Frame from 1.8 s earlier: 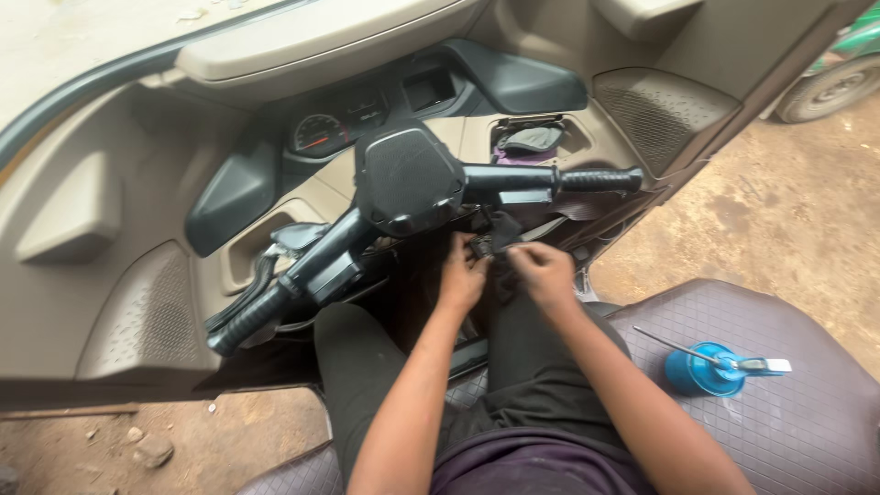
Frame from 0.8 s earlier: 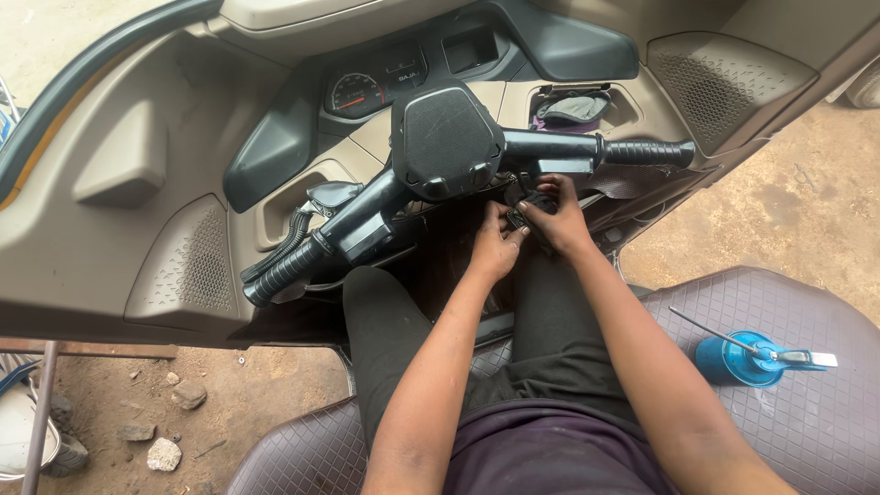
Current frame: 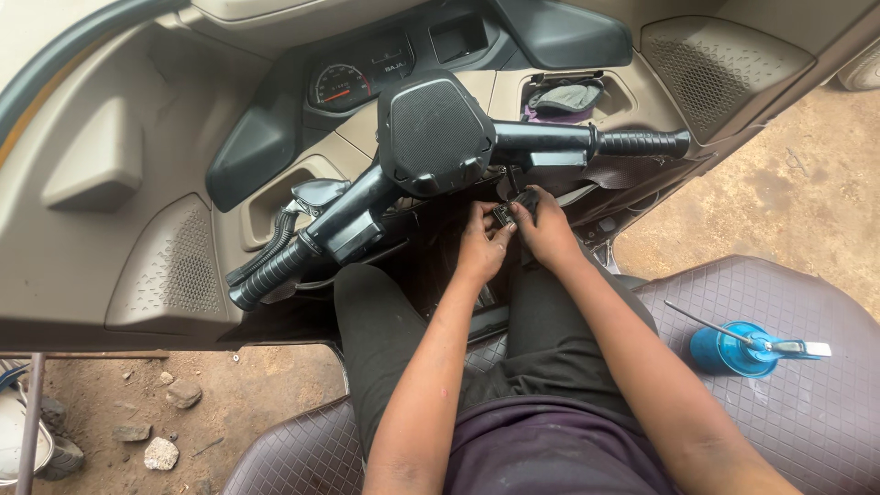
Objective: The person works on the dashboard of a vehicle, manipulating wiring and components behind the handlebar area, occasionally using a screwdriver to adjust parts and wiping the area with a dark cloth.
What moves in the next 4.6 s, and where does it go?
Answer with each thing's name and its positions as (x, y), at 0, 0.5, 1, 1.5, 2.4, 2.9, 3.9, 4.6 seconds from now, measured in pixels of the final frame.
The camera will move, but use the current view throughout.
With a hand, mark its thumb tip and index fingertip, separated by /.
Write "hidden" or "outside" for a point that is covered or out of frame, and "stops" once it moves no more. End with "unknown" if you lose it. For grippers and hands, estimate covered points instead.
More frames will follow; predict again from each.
dark cloth: (525, 208) (528, 204) (527, 204) (525, 205) (540, 243) (515, 213) (516, 219) (520, 242)
right hand: (516, 204)/(532, 186) (507, 200)/(524, 195) (501, 205)/(535, 192) (496, 214)/(538, 195) (564, 209)/(567, 188) (507, 200)/(521, 191) (520, 220)/(516, 203) (524, 237)/(525, 219)

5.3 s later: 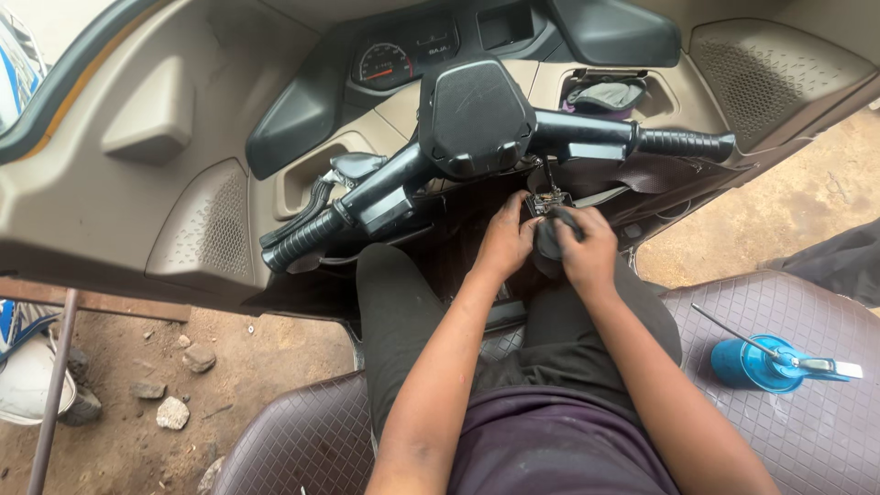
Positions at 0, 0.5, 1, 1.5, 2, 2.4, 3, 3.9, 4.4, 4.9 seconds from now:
dark cloth: (550, 239) (545, 237) (546, 240) (541, 240) (539, 229) (544, 243) (543, 253) (567, 237) (550, 251) (532, 235)
small black wired switch assembly: (547, 202) (545, 201) (544, 204) (545, 201) (535, 205) (540, 206) (544, 203) (549, 202) (533, 199) (526, 202)
left hand: (536, 219)/(527, 194) (540, 217)/(528, 193) (540, 216)/(527, 192) (537, 215)/(526, 191) (535, 219)/(527, 193) (532, 221)/(524, 193) (536, 221)/(524, 193) (549, 213)/(534, 198) (523, 188)/(526, 169) (509, 180)/(524, 172)
right hand: (560, 221)/(561, 207) (558, 227)/(554, 207) (558, 220)/(558, 203) (549, 223)/(548, 206) (546, 216)/(542, 195) (552, 220)/(550, 200) (552, 233)/(549, 210) (587, 215)/(587, 199) (560, 233)/(550, 215) (545, 227)/(538, 206)

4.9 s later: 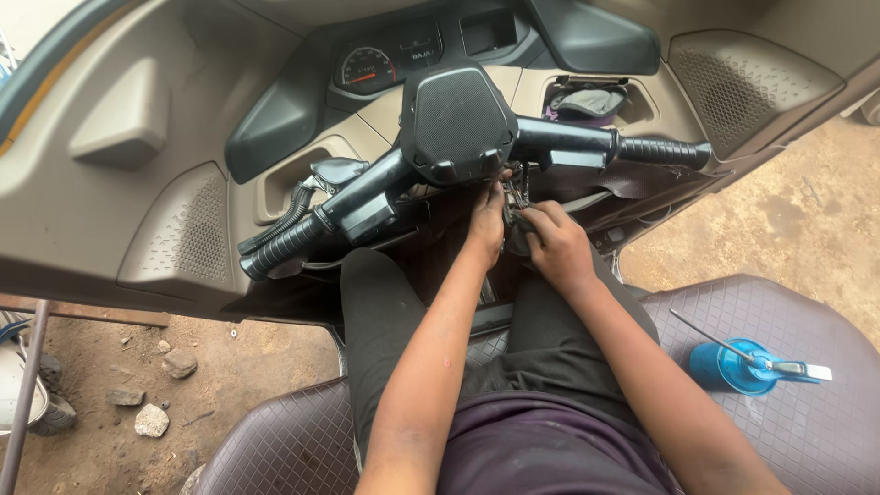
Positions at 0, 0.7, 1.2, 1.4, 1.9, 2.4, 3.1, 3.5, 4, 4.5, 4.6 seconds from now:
dark cloth: (518, 239) (524, 242) (514, 244) (515, 254) (514, 246) (507, 222) (507, 214) (506, 286) (514, 226) (527, 213) (529, 214)
right hand: (532, 231)/(524, 210) (537, 227)/(527, 211) (522, 238)/(518, 219) (523, 227)/(519, 213) (519, 239)/(511, 216) (511, 209)/(508, 190) (517, 205)/(516, 184) (518, 268)/(508, 245) (525, 214)/(518, 190) (530, 191)/(531, 172) (534, 189)/(535, 172)

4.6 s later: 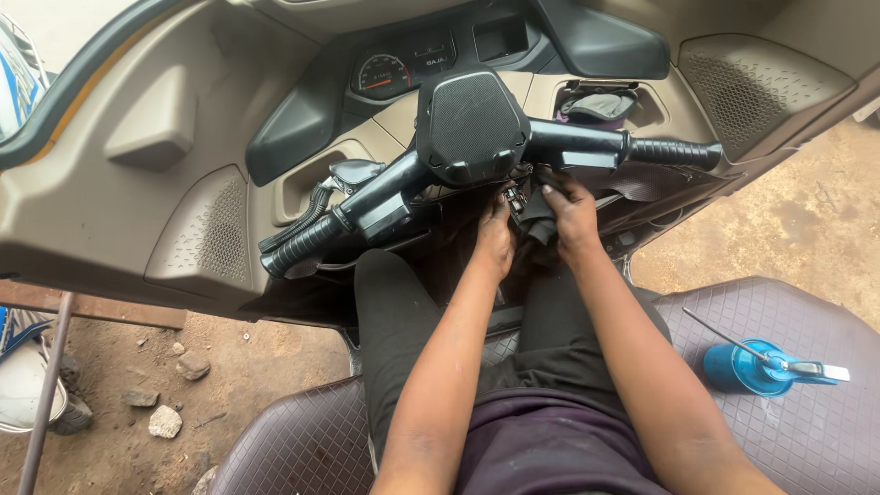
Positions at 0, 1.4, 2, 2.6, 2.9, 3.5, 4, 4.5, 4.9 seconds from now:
dark cloth: (539, 213) (521, 230) (550, 245) (541, 203) (540, 205) (533, 199) (556, 199) stops
small black wired switch assembly: (514, 199) (511, 199) (517, 204) (518, 218) (522, 214) (534, 205) (548, 194) stops
left hand: (502, 192)/(515, 181) (502, 200)/(503, 190) (502, 197)/(508, 188) (509, 200)/(514, 191) (517, 207)/(506, 199) (562, 109)/(558, 103) (560, 109)/(558, 109) (556, 109)/(554, 109) (562, 103)/(561, 102)
right hand: (544, 189)/(545, 172) (541, 207)/(529, 195) (572, 229)/(576, 222) (571, 178)/(565, 167) (552, 196)/(548, 180) (531, 209)/(540, 173) (600, 162)/(596, 157) (601, 178)/(592, 167) (601, 179)/(593, 167)

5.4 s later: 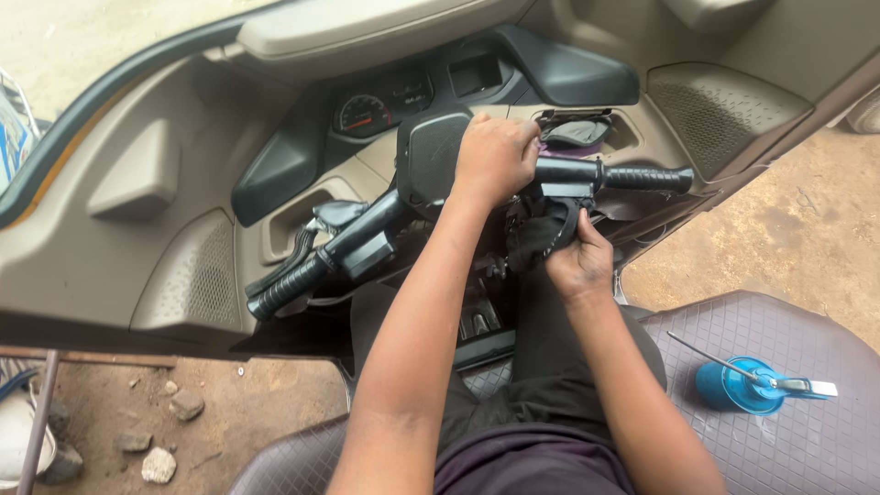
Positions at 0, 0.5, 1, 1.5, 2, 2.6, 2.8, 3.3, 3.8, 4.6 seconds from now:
dark cloth: (542, 234) (556, 239) (574, 249) (551, 263) (575, 243) (642, 272) (609, 260) (588, 213) (589, 218) (536, 258)
left hand: (535, 143)/(530, 146) (536, 134)/(532, 137) (545, 168)/(543, 166) (541, 229)/(539, 216) (573, 208)/(562, 189) (644, 229)/(628, 223) (583, 215)/(574, 218) (593, 215)/(591, 194) (607, 220)/(609, 196) (546, 261)/(532, 209)
right hand: (583, 212)/(567, 199) (592, 213)/(575, 199) (602, 232)/(587, 215) (590, 207)/(578, 197) (618, 133)/(620, 133) (624, 125)/(629, 129) (630, 122)/(634, 126) (633, 120)/(638, 123) (636, 122)/(640, 128) (544, 263)/(550, 251)

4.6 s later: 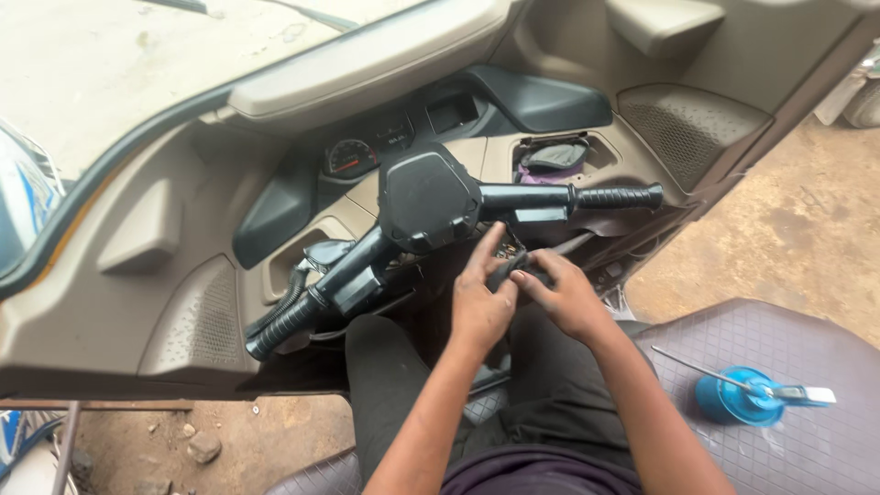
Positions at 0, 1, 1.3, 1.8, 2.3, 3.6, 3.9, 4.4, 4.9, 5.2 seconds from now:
dark cloth: (507, 272) (511, 256) (506, 268) (501, 256) (498, 262) (497, 262) (497, 257) (490, 271) (481, 304) (468, 302)
left hand: (516, 274)/(500, 225) (436, 153)/(421, 131) (436, 151)/(424, 134) (434, 149)/(424, 133) (433, 148)/(421, 132) (358, 150)/(330, 122) (367, 154)/(339, 126) (372, 143)/(358, 120) (460, 277)/(455, 247) (450, 289)/(452, 262)
right hand: (516, 276)/(522, 264) (521, 224)/(524, 216) (517, 221)/(519, 219) (505, 222)/(519, 217) (514, 218)/(520, 212) (516, 218)/(517, 217) (515, 218)/(514, 215) (490, 236)/(484, 232) (516, 238)/(503, 228) (519, 237)/(517, 217)

